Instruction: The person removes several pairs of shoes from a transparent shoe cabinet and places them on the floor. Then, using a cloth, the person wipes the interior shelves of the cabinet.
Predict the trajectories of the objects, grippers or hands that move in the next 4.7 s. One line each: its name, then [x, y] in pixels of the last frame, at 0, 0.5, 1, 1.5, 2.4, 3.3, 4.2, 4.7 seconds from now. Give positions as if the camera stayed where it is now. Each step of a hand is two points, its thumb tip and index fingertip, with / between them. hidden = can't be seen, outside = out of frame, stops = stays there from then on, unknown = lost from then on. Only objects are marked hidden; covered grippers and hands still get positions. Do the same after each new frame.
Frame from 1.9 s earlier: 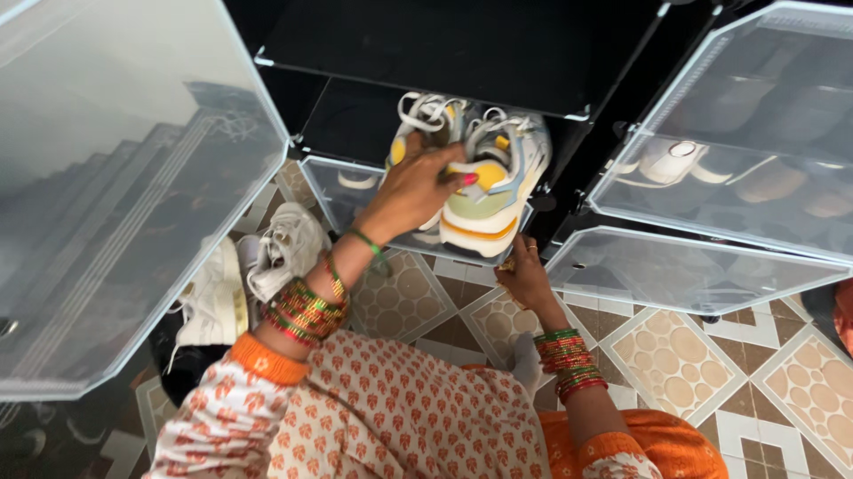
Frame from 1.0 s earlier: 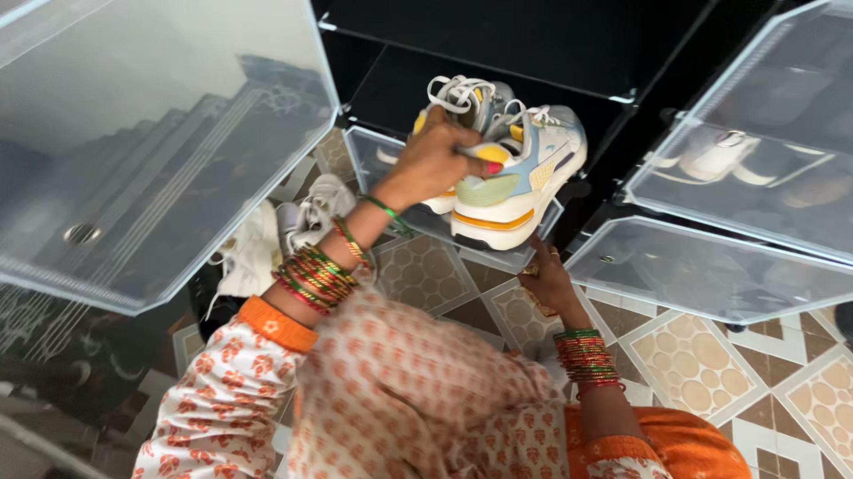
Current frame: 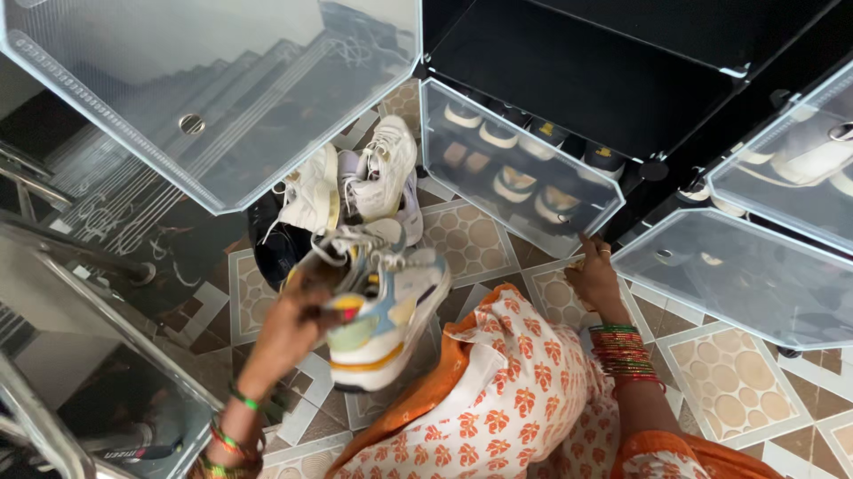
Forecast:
pair of white, yellow and blue sneakers: [371, 299] [319, 359] [307, 340] [313, 341] [306, 303] [293, 266] stops
small orange and pink cloth: [577, 277] [578, 275] [576, 274] [575, 264] [574, 263] [570, 259] [460, 141] [528, 94]
left hand: [345, 318]/[339, 301] [295, 405]/[286, 388] [286, 365]/[276, 365] [329, 396]/[320, 391] [282, 344]/[271, 337] [292, 278]/[287, 254] [445, 146]/[445, 139] [499, 102]/[495, 90]
right hand: [567, 272]/[582, 235] [567, 272]/[583, 234] [566, 269]/[582, 234] [565, 260]/[583, 227] [563, 259]/[579, 225] [564, 252]/[583, 231] [467, 132]/[471, 121] [542, 93]/[538, 68]

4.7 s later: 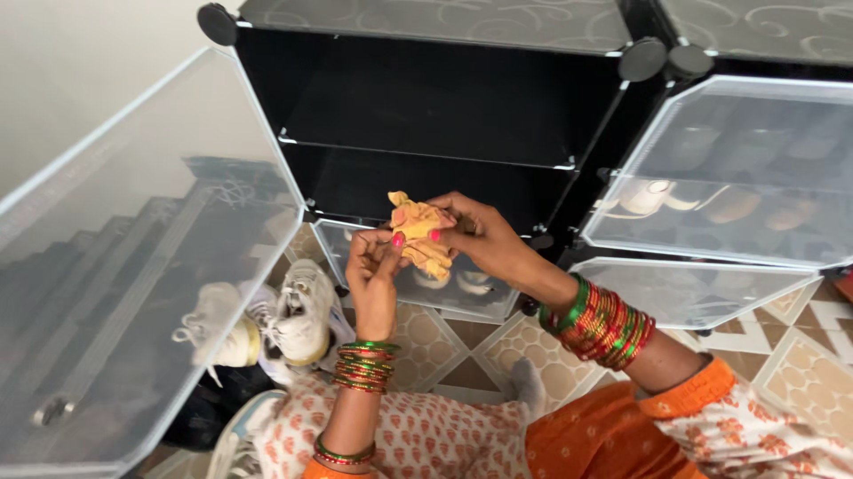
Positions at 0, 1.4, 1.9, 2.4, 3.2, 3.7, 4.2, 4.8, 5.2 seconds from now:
small orange and pink cloth: [421, 234] [492, 120] [498, 113] [448, 124] [445, 136] [484, 141] [510, 142] [331, 130] [292, 126]
left hand: [399, 244]/[392, 235] [361, 191]/[354, 184] [339, 234]/[293, 206] [360, 249]/[337, 215] [358, 253]/[340, 214] stops
right hand: [431, 237]/[422, 214] [485, 142]/[494, 115] [504, 119]/[505, 111] [465, 129]/[462, 113] [452, 145]/[451, 140] [498, 152]/[506, 136] [505, 142]/[527, 153] [345, 138]/[338, 133] [308, 133]/[301, 127]

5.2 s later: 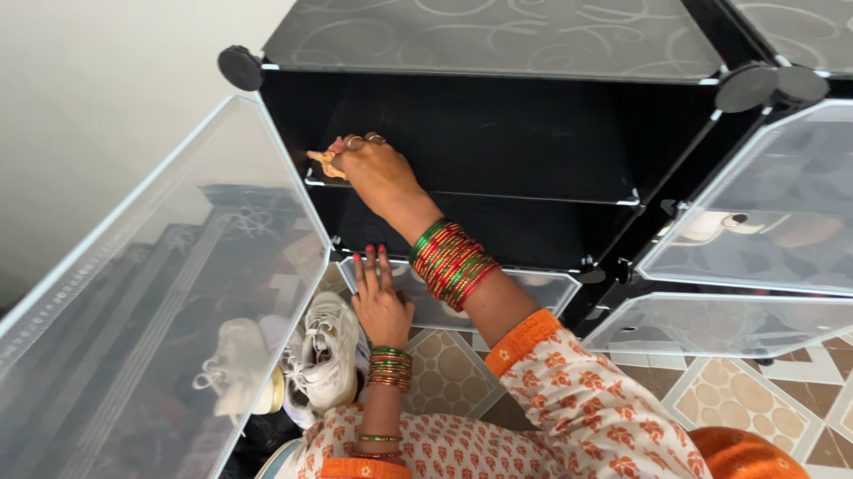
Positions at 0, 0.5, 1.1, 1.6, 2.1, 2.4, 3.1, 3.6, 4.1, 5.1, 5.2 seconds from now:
small orange and pink cloth: [328, 160] [410, 156] [563, 123] [444, 129] [333, 153] [324, 165] [540, 196] [548, 201] [378, 190] [562, 156] [550, 152]
right hand: [346, 167]/[337, 160] [428, 159]/[426, 156] [581, 137]/[583, 130] [462, 139]/[453, 127] [355, 163]/[330, 155] [332, 177]/[328, 169] [566, 201]/[564, 200] [575, 209]/[569, 204] [411, 192]/[379, 171] [576, 165]/[582, 159] [550, 157]/[564, 156]

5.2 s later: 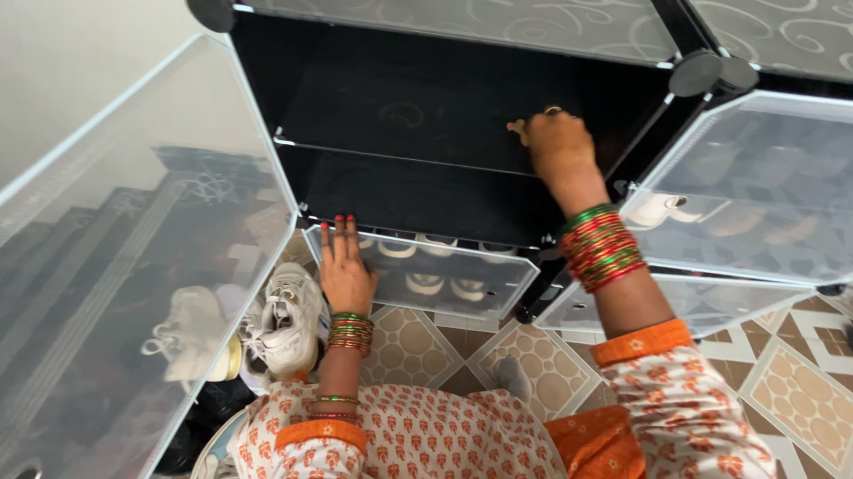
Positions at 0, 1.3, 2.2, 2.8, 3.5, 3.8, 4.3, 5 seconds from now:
small orange and pink cloth: [520, 129] [394, 111] [461, 127] [313, 125] [374, 138] [446, 147] [515, 141] [395, 128]
left hand: [355, 263]/[348, 216] [356, 264]/[346, 214] [360, 267]/[344, 215] [362, 265]/[341, 217] [356, 258]/[346, 213] [476, 181]/[460, 138] [561, 172]/[555, 137] [421, 141]/[416, 126]
right hand: [519, 133]/[533, 134] [414, 114]/[396, 111] [467, 133]/[471, 129] [284, 145]/[282, 135] [373, 161]/[360, 136] [461, 171]/[462, 132] [578, 161]/[577, 129] [577, 156]/[570, 131]

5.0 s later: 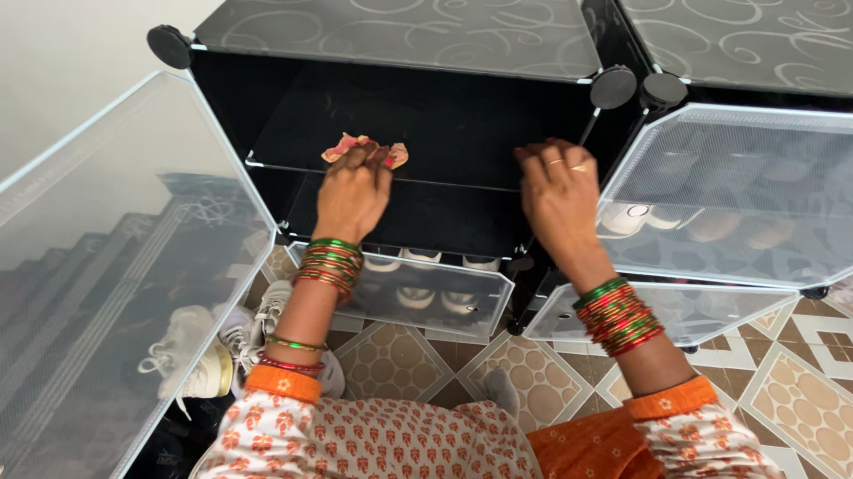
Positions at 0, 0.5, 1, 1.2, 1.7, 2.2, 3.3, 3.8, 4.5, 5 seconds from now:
small orange and pink cloth: [363, 150] [436, 154] [382, 145] [429, 142] [414, 133] [424, 127] [347, 97] [340, 93] hidden hidden
left hand: [387, 162]/[383, 147] [471, 193]/[462, 157] [417, 175]/[402, 146] [455, 171]/[449, 146] [403, 134]/[405, 133] [414, 132]/[418, 124] [340, 92]/[329, 94] [336, 72]/[328, 69] [363, 60]/[357, 42] [428, 66]/[423, 52]
right hand: [529, 170]/[520, 148] [485, 167]/[498, 133] [466, 190]/[495, 154] [476, 191]/[496, 157] [484, 191]/[502, 168] [490, 199]/[494, 156] [483, 191]/[488, 155] stops

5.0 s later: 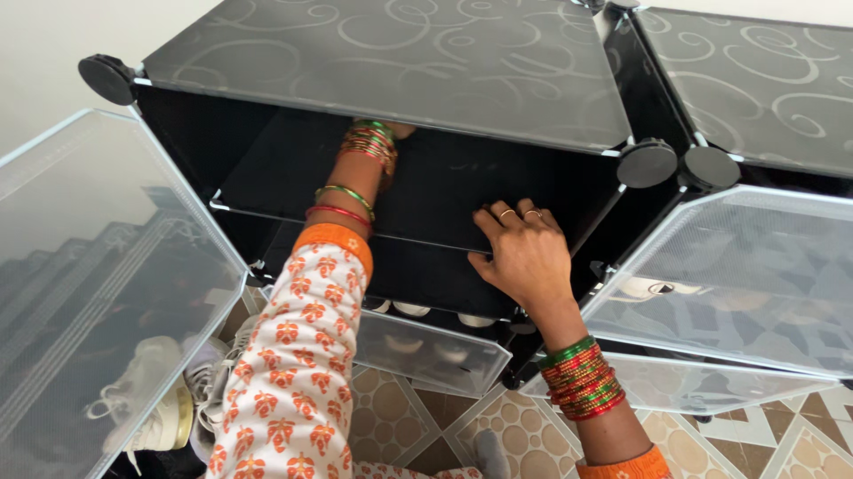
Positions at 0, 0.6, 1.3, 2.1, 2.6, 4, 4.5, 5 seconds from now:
small orange and pink cloth: hidden hidden [496, 147] [346, 135] [415, 162] [534, 212] [510, 233] [394, 223]
left hand: [423, 102]/[418, 85] [497, 127]/[501, 108] [490, 146]/[482, 152] [348, 157]/[345, 143] [413, 190]/[411, 162] [523, 212]/[537, 214] [505, 245]/[500, 237] [386, 235]/[401, 226]
right hand: [476, 254]/[483, 216] [475, 258]/[484, 220] [474, 256]/[480, 219] [478, 254]/[480, 219] [483, 256]/[479, 224] [495, 284]/[498, 256] [507, 278]/[513, 275] [512, 279]/[518, 283]

